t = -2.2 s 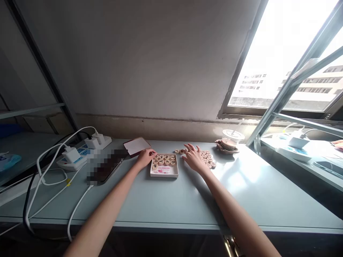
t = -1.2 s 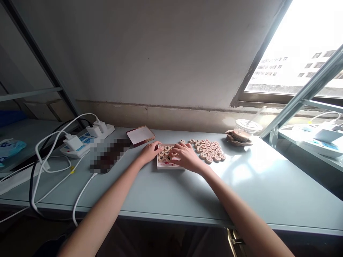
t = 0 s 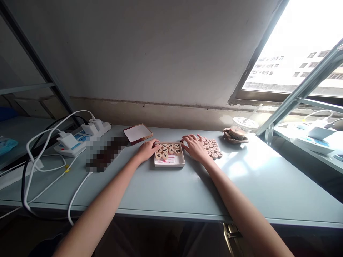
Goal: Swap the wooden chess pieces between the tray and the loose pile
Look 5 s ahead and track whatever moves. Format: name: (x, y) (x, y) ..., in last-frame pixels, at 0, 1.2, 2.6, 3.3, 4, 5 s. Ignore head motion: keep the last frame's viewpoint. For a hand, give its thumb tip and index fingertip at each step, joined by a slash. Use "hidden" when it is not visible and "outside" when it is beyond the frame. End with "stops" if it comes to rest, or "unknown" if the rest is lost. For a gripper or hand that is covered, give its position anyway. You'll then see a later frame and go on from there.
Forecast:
wooden chess piece, black character: (182, 141) (178, 153) (172, 156) stops
wooden chess piece, black character: hidden hidden (182, 145) (178, 153) stops
right hand: (182, 144)/(181, 141) (176, 151)/(179, 152) (183, 147)/(182, 145) (179, 159)/(179, 156) (179, 154)/(178, 153) (190, 145)/(190, 145)

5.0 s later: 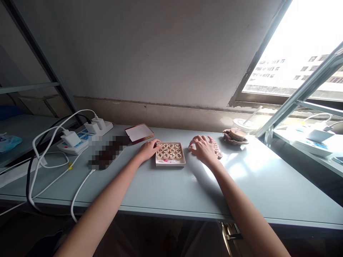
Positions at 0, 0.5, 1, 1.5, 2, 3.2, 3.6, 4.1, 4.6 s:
wooden chess piece, black character: (190, 148) (163, 158) (159, 161) stops
wooden chess piece, black character: hidden (195, 152) (191, 150) (188, 149) (170, 159) (166, 161) stops
wooden chess piece, black character: hidden hidden hidden hidden (195, 140) (174, 157) (173, 160) stops
wooden chess piece, black character: hidden hidden hidden hidden hidden hidden hidden (200, 154) (181, 158)
right hand: (190, 146)/(191, 146) (163, 161)/(165, 159) (177, 150)/(179, 152) (186, 149)/(189, 148) (172, 157)/(175, 159) (176, 160)/(174, 158) (175, 157)/(178, 160) (201, 154)/(201, 154) (181, 162)/(181, 159)

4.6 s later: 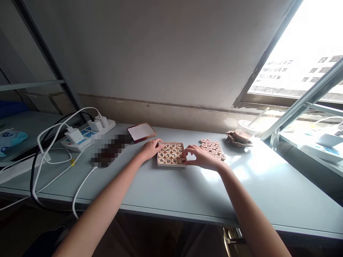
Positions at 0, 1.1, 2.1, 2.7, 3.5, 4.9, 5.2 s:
shallow square chess tray: (171, 155) (171, 155) (172, 155) (177, 162) stops
wooden chess piece, black character: (183, 158) (189, 171) stops
wooden chess piece, red character: hidden hidden hidden (200, 144) (169, 147) hidden (167, 150)
left hand: (163, 145)/(163, 143) (163, 145)/(163, 142) (163, 144)/(164, 142) (167, 146)/(168, 148) (164, 142)/(163, 147) (167, 147)/(168, 148) (168, 147)/(168, 147)
right hand: (184, 163)/(184, 159) (183, 156)/(181, 158) (197, 146)/(199, 136) (201, 145)/(197, 142) (172, 151)/(169, 146) (175, 150)/(174, 149) (186, 149)/(185, 146)

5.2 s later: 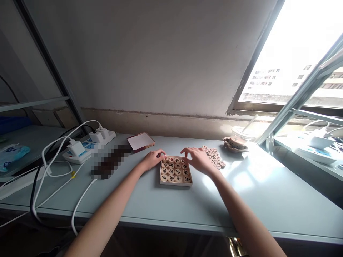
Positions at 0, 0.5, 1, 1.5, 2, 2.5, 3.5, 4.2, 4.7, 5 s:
shallow square chess tray: (176, 172) (176, 172) (176, 172) (176, 172) (176, 172) (176, 172) (175, 171) (175, 163) (177, 167) (178, 168)
wooden chess piece, red character: hidden (189, 157) (179, 160) stops
wooden chess piece, red character: hidden hidden hidden hidden hidden hidden hidden (198, 154) (170, 158) (169, 160)
left hand: (166, 156)/(166, 156) (166, 164)/(156, 170) (169, 164)/(155, 168) (170, 163)/(156, 167) (167, 163)/(156, 168) (164, 162)/(156, 168) (163, 161)/(156, 167) (163, 155)/(161, 163) (168, 157)/(162, 165) (170, 157)/(161, 166)
right hand: (183, 157)/(182, 154) (188, 156)/(188, 157) (178, 160)/(177, 154) (190, 154)/(187, 149) (201, 153)/(198, 147) (193, 153)/(194, 154) (187, 160)/(185, 154) (198, 153)/(198, 154) (171, 162)/(170, 158) (181, 155)/(178, 153)

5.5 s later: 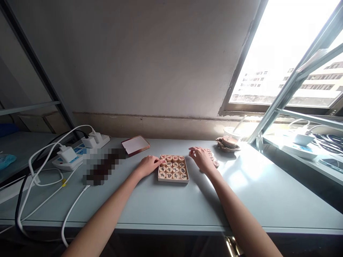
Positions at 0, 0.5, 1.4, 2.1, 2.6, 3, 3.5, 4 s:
wooden chess piece, red character: (191, 153) (168, 160) stops
wooden chess piece, red character: hidden hidden (206, 156) (180, 161) (176, 160) stops
wooden chess piece, red character: hidden hidden hidden hidden hidden (198, 154) (183, 162) (182, 158)
left hand: (164, 160)/(159, 168) (164, 159)/(158, 168) (164, 166)/(156, 172) (164, 167)/(155, 173) (164, 166)/(155, 173) (164, 166)/(156, 173) (163, 166)/(153, 171) (162, 168)/(154, 174)
right hand: (191, 152)/(188, 151) (170, 164)/(167, 162) (204, 160)/(203, 157) (177, 162)/(178, 161) (202, 150)/(204, 141) (199, 153)/(196, 151) (183, 164)/(181, 162) (199, 154)/(202, 154)

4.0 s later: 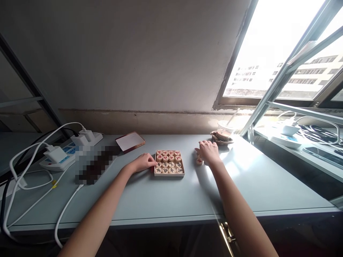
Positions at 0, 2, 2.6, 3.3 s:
wooden chess piece, red character: (200, 148) (160, 155) stops
wooden chess piece, red character: hidden (199, 162) (188, 158) (166, 157)

